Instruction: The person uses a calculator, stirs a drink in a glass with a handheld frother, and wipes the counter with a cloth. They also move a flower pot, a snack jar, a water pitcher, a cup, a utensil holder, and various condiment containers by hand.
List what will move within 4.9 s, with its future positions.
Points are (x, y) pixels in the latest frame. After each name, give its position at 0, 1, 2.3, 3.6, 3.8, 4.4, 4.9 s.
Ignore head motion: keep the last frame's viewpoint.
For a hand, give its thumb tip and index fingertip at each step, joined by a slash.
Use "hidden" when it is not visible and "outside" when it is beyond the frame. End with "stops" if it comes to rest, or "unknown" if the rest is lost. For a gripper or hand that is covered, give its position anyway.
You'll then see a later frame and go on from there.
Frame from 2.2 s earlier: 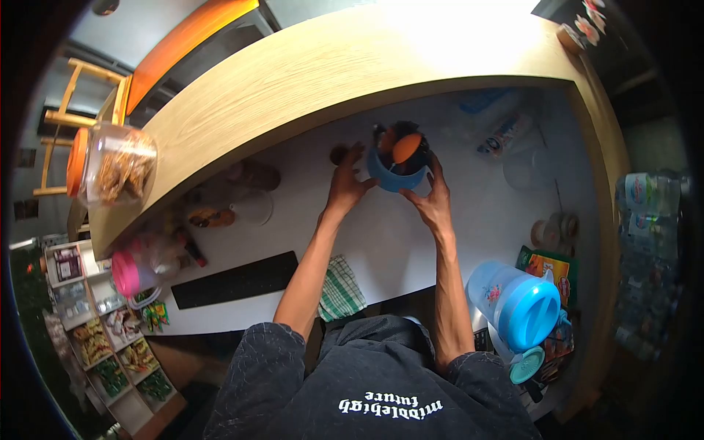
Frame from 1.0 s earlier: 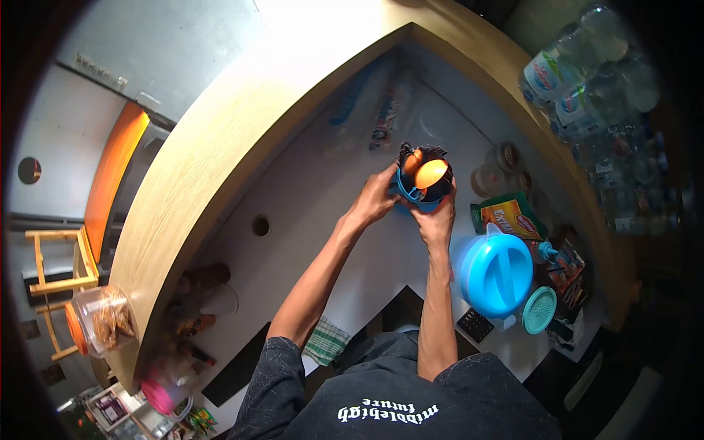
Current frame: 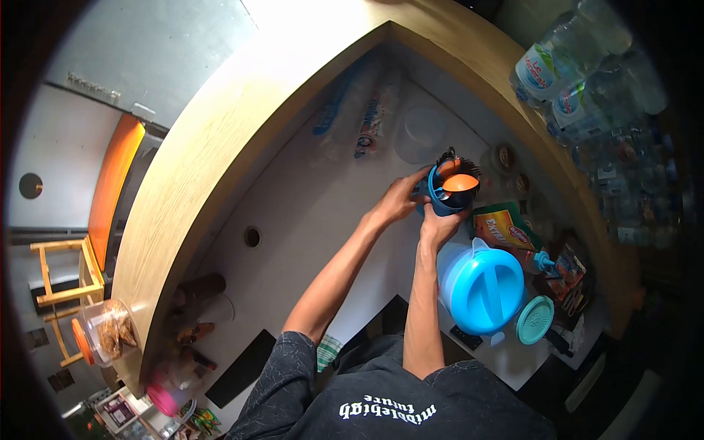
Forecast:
translucent white funnel: (217, 309) (217, 309) (217, 305) (392, 218) (397, 204) (396, 190) (395, 189)
brown squeeze bottle with lilac cap: (200, 289) (200, 289) (199, 292) (428, 236) (432, 230) (431, 225) (433, 220)
left hand: (430, 202)/(432, 167) (233, 344)/(233, 335) (205, 322)/(195, 316) (391, 234)/(384, 212) (402, 220)/(396, 200) (400, 201)/(390, 187) (363, 240)/(363, 231)
right hand: (426, 199)/(467, 196) (264, 316)/(266, 300) (201, 311)/(192, 289) (404, 245)/(441, 238) (409, 238)/(446, 234) (410, 233)/(444, 231) (384, 266)/(393, 253)

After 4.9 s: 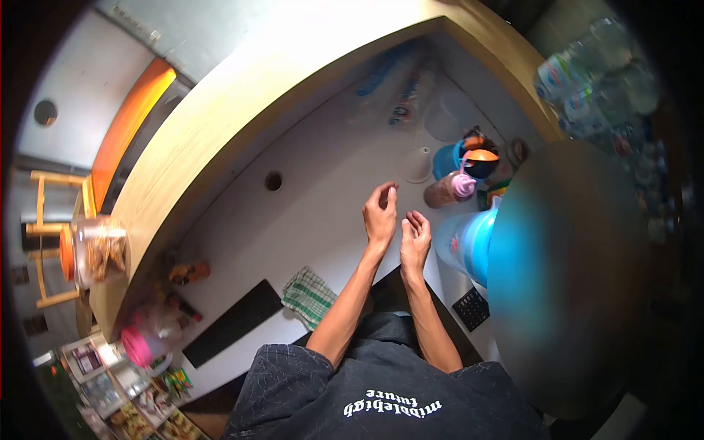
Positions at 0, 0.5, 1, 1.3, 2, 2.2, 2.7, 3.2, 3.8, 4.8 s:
orange pouch: (189, 272) (189, 272) (189, 272) (189, 270) (183, 282) (193, 269) (315, 203) (404, 189) (418, 182) (417, 183)
small clear measuring cup: hidden hidden hidden hidden (165, 283) (174, 272) (317, 214) (434, 212) stops
left hand: (393, 189)/(392, 183) (266, 268)/(268, 261) (194, 299)/(190, 296) (185, 284)/(179, 279) (182, 293)/(183, 295) (190, 282)/(191, 283) (298, 211)/(296, 210) (386, 182)/(388, 181) (399, 177)/(400, 176) (254, 292)/(261, 284)
right hand: (405, 220)/(414, 211) (298, 250)/(299, 241) (209, 271)/(208, 260) (195, 259)/(187, 245) (184, 271)/(182, 259) (196, 263)/(198, 247) (329, 212)/(346, 195) (420, 215)/(438, 209) (420, 212)/(433, 208) (313, 257)/(313, 251)

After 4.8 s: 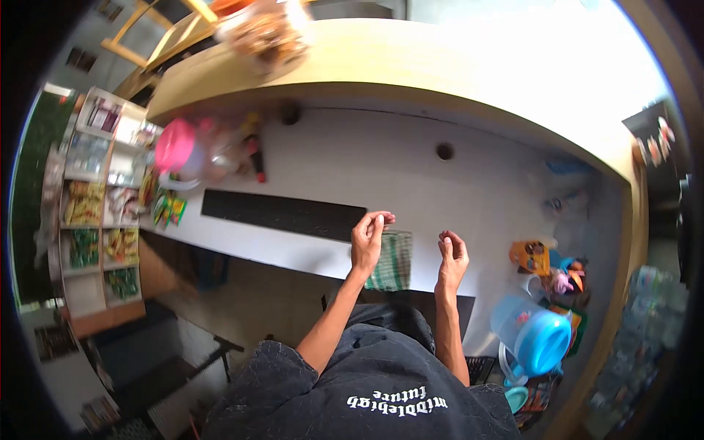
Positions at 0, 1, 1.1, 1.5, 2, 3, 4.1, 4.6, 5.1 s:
small dark bottle with red cap: (257, 161) (258, 164) (257, 162) (239, 155) (253, 159) (494, 241) (514, 285) stops
white-capped small bottle with clear plastic bag: (229, 157) (232, 154) (232, 153) (237, 153) (245, 153) (500, 224) (526, 273) stops
left hand: (381, 216)/(390, 215) (229, 163)/(221, 159) (228, 163)/(220, 159) (233, 164)/(226, 159) (240, 168)/(233, 160) (483, 235)/(488, 218) (513, 269)/(526, 258) (493, 247)/(496, 236) (330, 175)/(336, 165)
right hand: (448, 237)/(446, 232) (255, 178)/(261, 171) (256, 175)/(262, 168) (231, 158)/(236, 149) (247, 167)/(248, 156) (481, 241)/(497, 241) (504, 282)/(517, 285) (494, 283)/(493, 279) (408, 201)/(408, 196)

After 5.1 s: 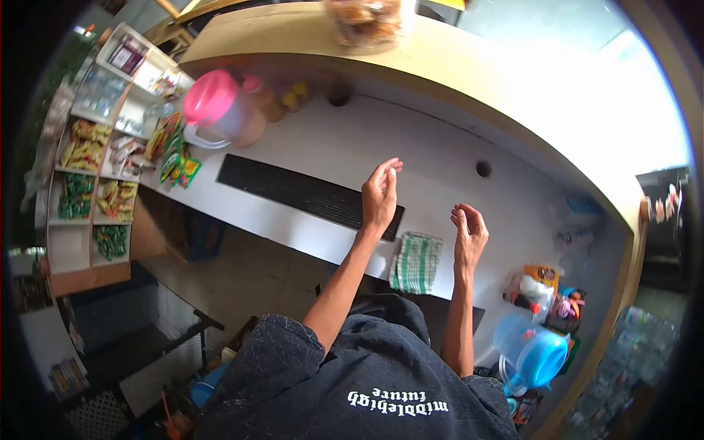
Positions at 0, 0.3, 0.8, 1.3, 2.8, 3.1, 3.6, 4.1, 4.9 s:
pink-capped squeeze bottle of beige sauce: (263, 98) (263, 98) (263, 98) (263, 92) (269, 115) (272, 117) (342, 130) (532, 213) (565, 230)
pink-capped squeeze bottle of dark sauce: (339, 92) (339, 92) (337, 92) (338, 90) (303, 98) (296, 101) (374, 116) (563, 241) (589, 246)
left hand: (393, 168)/(397, 160) (300, 134)/(295, 124) (271, 102)/(242, 100) (275, 87)/(244, 98) (277, 111)/(253, 113) (279, 117)/(257, 112) (348, 145)/(331, 119) (532, 236)/(535, 202) (563, 244)/(565, 222)
right hand: (460, 210)/(459, 206) (372, 145)/(380, 140) (313, 88)/(335, 72) (319, 79)/(335, 71) (292, 111)/(306, 87) (284, 115)/(298, 91) (357, 128)/(385, 110) (546, 237)/(565, 242) (573, 240)/(585, 245)

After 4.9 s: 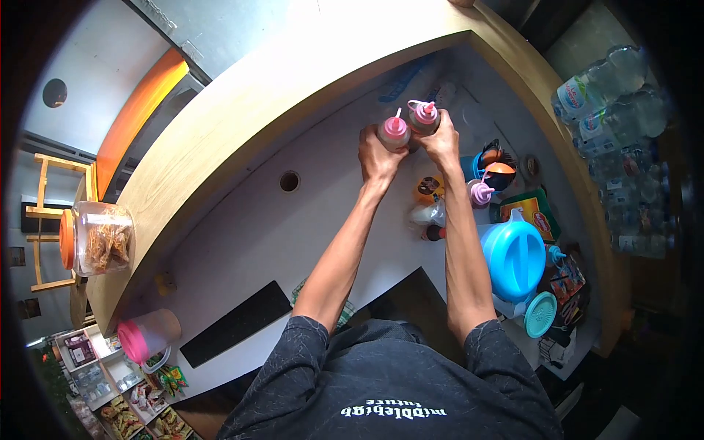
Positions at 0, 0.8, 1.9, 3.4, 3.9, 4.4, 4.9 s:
pink-capped squeeze bottle of beige sauce: (393, 134) (411, 129) (410, 138) stops
pink-capped squeeze bottle of dark sauce: (424, 119) (440, 120) (428, 120) stops
small yellow-capped bottle: (166, 289) (166, 289) (166, 289) (160, 300) (177, 295) (308, 252) (418, 259)
small yellow-capped bottle: (165, 279) (165, 279) (165, 279) (160, 283) (182, 277) (335, 236) (438, 259)
left hand: (405, 148)/(382, 130) (423, 142)/(400, 122) (196, 326)/(197, 320) (168, 297)/(158, 294) (191, 292)/(179, 286) (323, 258)/(311, 235) (413, 267)/(416, 245)
right hand: (409, 131)/(430, 114) (428, 132)/(446, 120) (201, 291)/(201, 280) (163, 288)/(156, 278) (187, 283)/(179, 267) (334, 247)/(341, 226) (430, 262)/(446, 252)

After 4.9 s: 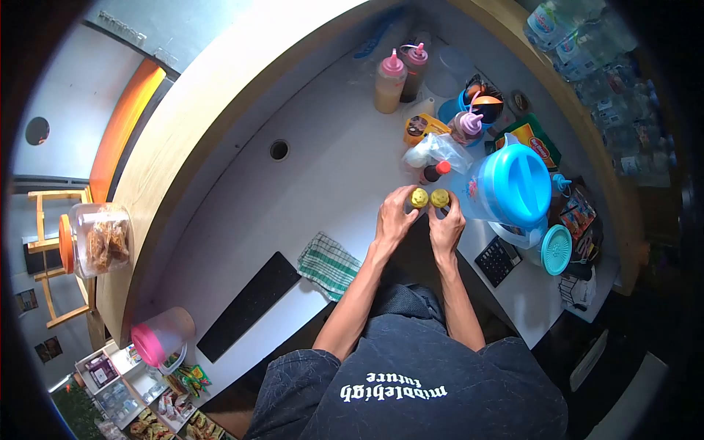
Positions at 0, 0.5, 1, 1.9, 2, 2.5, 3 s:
small yellow-capped bottle: (419, 198) (432, 192) (434, 191) (400, 258) (400, 258) hidden hidden
small yellow-capped bottle: (440, 199) (446, 198) (449, 198) (387, 248) (387, 248) hidden hidden
left hand: (416, 210)/(415, 186) (425, 205)/(423, 182) (428, 205)/(422, 188) (220, 338)/(218, 323) (213, 356)/(210, 342) (171, 372)/(169, 377) (169, 370)/(162, 369)
right hand: (432, 204)/(448, 191) (440, 206)/(456, 190) (448, 215)/(461, 197) (244, 283)/(241, 272) (221, 301)/(220, 291) (146, 335)/(151, 324) (139, 342)/(140, 329)

